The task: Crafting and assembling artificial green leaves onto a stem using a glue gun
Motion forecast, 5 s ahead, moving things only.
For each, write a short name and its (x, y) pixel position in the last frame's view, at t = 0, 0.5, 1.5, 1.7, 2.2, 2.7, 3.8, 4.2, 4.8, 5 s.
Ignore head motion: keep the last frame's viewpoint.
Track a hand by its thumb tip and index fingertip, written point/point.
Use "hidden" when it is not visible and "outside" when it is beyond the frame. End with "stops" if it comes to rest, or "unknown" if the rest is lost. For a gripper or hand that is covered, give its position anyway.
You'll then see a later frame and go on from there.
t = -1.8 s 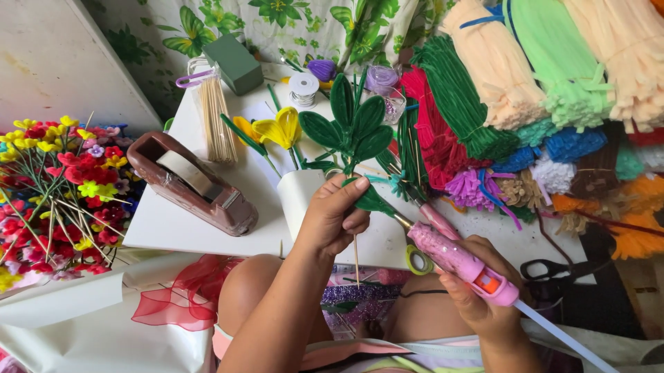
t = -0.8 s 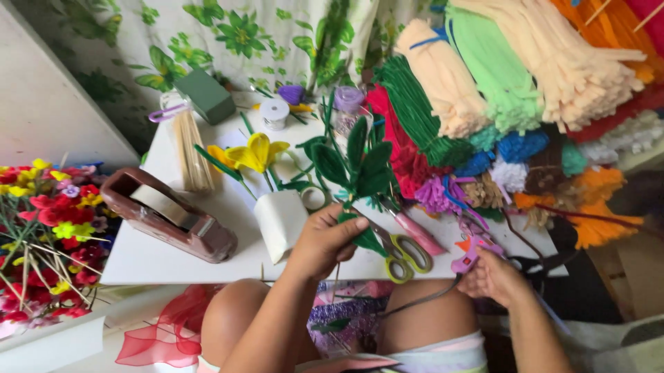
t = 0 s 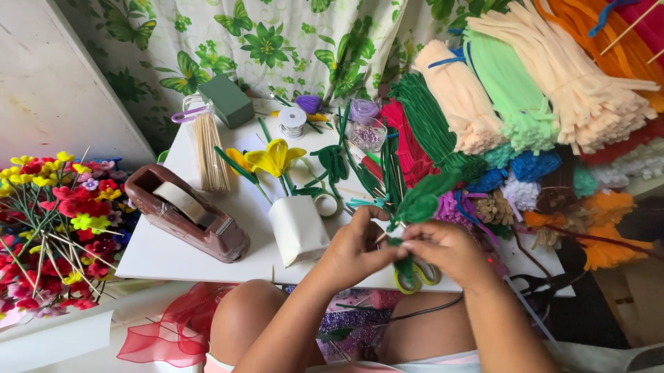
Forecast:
green leaf sprig on a wooden skewer: (415, 207) (444, 241) (438, 229) (420, 209) (408, 197) (404, 194) (391, 198) (395, 193) (362, 174) (371, 172)
single green pipe-cleaner leaf: (403, 259) (422, 171) (407, 206) (391, 193) (381, 186) (369, 191) (358, 206) (363, 200) (333, 184) (340, 181)
left hand: (396, 253)/(385, 224) (402, 259)/(404, 262) (402, 253)/(406, 244) (394, 237)/(391, 234) (384, 215)/(382, 220) (383, 215)/(378, 213) (379, 228)/(371, 231) (382, 222)/(372, 229) (361, 209)/(355, 215) (365, 209)/(358, 209)
right hand: (408, 243)/(407, 236) (441, 167)/(441, 144) (439, 195)/(415, 187) (417, 240)/(400, 227) (400, 213)/(408, 194) (397, 203)/(407, 180) (384, 210)/(392, 197) (387, 203)/(395, 189) (381, 222)/(368, 221) (362, 225)/(360, 235)

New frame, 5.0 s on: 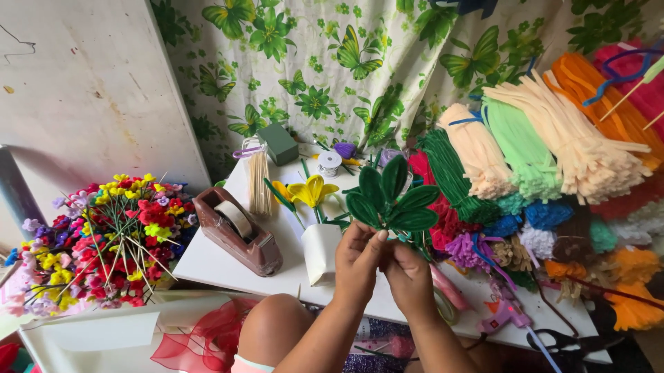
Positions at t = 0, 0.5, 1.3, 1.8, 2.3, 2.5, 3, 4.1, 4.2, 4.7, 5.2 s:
green leaf sprig on a wooden skewer: (390, 205) (414, 196) (390, 211) (395, 228) (395, 228) (384, 220) (388, 277) (439, 297) (437, 297) (329, 189) (310, 169)
single green pipe-cleaner leaf: (363, 209) (386, 198) (360, 224) (365, 238) (364, 238) (357, 233) hidden (414, 295) (410, 295) (303, 199) (288, 182)
left hand: (383, 234)/(377, 235) (186, 297)/(193, 290) (382, 249)/(381, 255) (392, 262)/(388, 275) (390, 258)/(388, 254) (383, 254)/(383, 251) (410, 291)/(410, 295) (426, 325)/(411, 326) (420, 317)/(410, 325) (326, 218)/(328, 225) (312, 197)/(314, 201)
right hand: (380, 250)/(378, 259) (399, 245)/(391, 244) (384, 269)/(378, 280) (386, 278)/(381, 290) (381, 270)/(377, 261) (385, 279)/(389, 266) (380, 261)/(381, 267) (430, 313)/(439, 292) (427, 311)/(437, 291) (439, 198)/(435, 190) (382, 173)/(379, 171)

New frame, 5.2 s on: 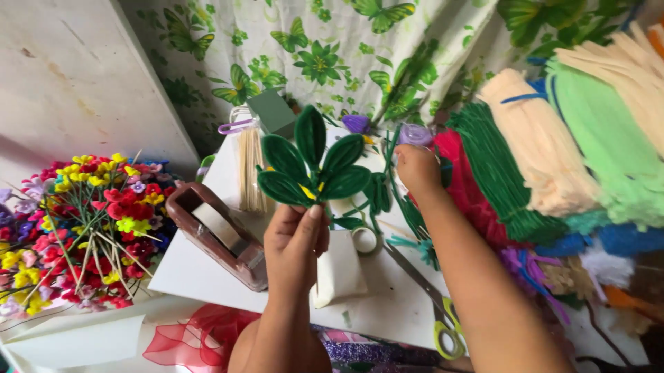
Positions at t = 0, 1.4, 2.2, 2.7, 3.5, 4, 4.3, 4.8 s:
green leaf sprig on a wooden skewer: (312, 168) (380, 206) (394, 232) (416, 264) (420, 266) (425, 276) (430, 297) (399, 228)
single green pipe-cleaner leaf: (282, 188) (343, 216) (356, 232) (375, 252) (382, 260) (384, 265) (395, 279) hidden
long green pipe cleaner: (392, 155) (449, 202) (455, 229) hidden hidden hidden hidden hidden
left hand: (315, 207)/(317, 212) (369, 234)/(370, 236) (388, 250)/(383, 260) (402, 274)/(395, 284) (416, 281)/(408, 261) (410, 280)/(398, 284) (421, 301)/(402, 301) (400, 241)/(392, 243)
right hand: (400, 152)/(395, 149) (452, 171)/(444, 156) (464, 236)/(455, 227) (429, 265)/(417, 262) (427, 264)/(423, 259) (435, 281)/(428, 278) (436, 292)/(435, 284) (432, 263)/(424, 259)

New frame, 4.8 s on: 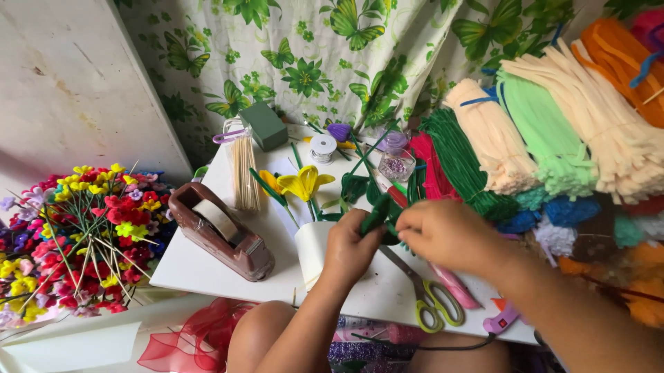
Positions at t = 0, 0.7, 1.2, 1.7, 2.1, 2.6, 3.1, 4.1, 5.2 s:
green leaf sprig on a wooden skewer: (380, 218) (371, 213) (391, 256) (407, 245) (387, 213) (388, 221) (408, 269) (404, 222) (436, 285)
long green pipe cleaner: hidden (408, 223) (400, 225) (404, 208) (408, 221) (413, 239) (401, 217) (536, 285) hidden
left hand: (381, 228)/(374, 231) (370, 226)/(363, 240) (386, 262)/(376, 273) (403, 252)/(396, 252) (382, 221)/(371, 227) (390, 233)/(373, 240) (411, 282)/(407, 268) (400, 243)/(394, 245) (426, 295)/(421, 287)
right hand: (407, 240)/(401, 238) (428, 223)/(424, 214) (414, 241)/(416, 244) (418, 230)/(428, 232) (398, 247)/(390, 240) (427, 241)/(435, 244) (413, 243)/(422, 245) (424, 261)/(411, 255) (448, 279)/(456, 283)

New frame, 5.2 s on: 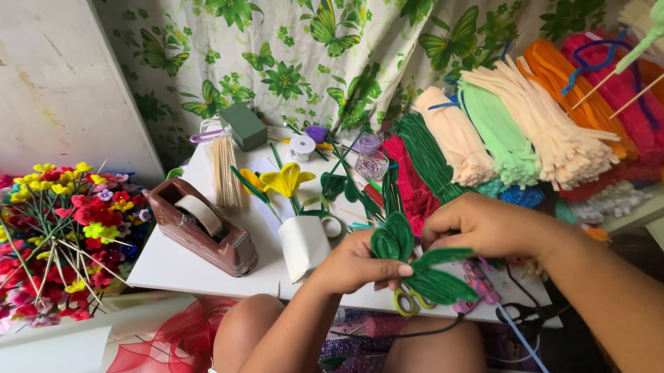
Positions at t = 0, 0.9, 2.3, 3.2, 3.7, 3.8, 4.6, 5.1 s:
green leaf sprig on a wooden skewer: (417, 261) (403, 216) (440, 277) (412, 217) (435, 254) (449, 291) (412, 242) (408, 213)
long green pipe cleaner: hidden (492, 236) hidden (516, 269) (495, 292) hidden hidden hidden
left hand: (408, 271)/(404, 265) (400, 236)/(397, 236) (423, 284)/(420, 278) (403, 232)/(398, 237) (423, 264)/(418, 263) (431, 289)/(426, 286) (403, 247)/(404, 244) (397, 221)/(395, 219)
right hand: (427, 254)/(434, 259) (405, 259)/(404, 257) (426, 254)/(419, 257) (421, 257)/(411, 243) (442, 262)/(438, 255) (440, 266)/(438, 264) (426, 227)/(427, 227) (416, 254)/(413, 253)

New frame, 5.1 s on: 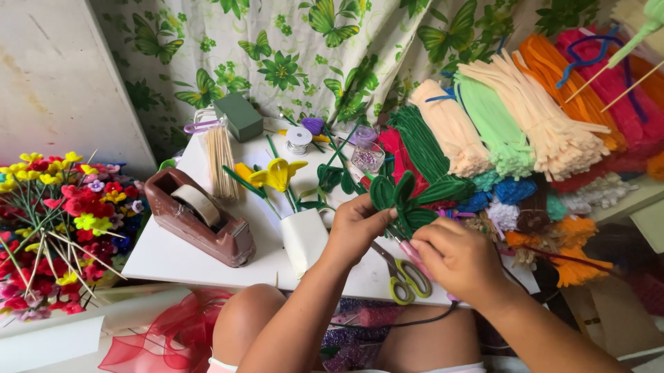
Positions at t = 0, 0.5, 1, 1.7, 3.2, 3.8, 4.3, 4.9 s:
green leaf sprig on a wooden skewer: (408, 202) (408, 187) (409, 192) (398, 193) (456, 272) (424, 210) (422, 195) (460, 220)
long green pipe cleaner: hidden (449, 215) (509, 228) (488, 251) (430, 193) (467, 210) (482, 276) (481, 311)
left hand: (397, 211)/(395, 209) (401, 209)/(395, 197) (396, 208)/(394, 206) (394, 207)/(389, 217) (436, 279)/(441, 273) (415, 223)/(413, 224) (409, 216)/(406, 212) (439, 239)/(435, 233)
right hand: (416, 242)/(413, 241) (438, 217)/(436, 206) (461, 228)/(451, 206) (440, 167)/(439, 168) (426, 222)/(427, 219) (444, 191)/(446, 194) (447, 269)/(449, 260) (474, 243)/(458, 222)

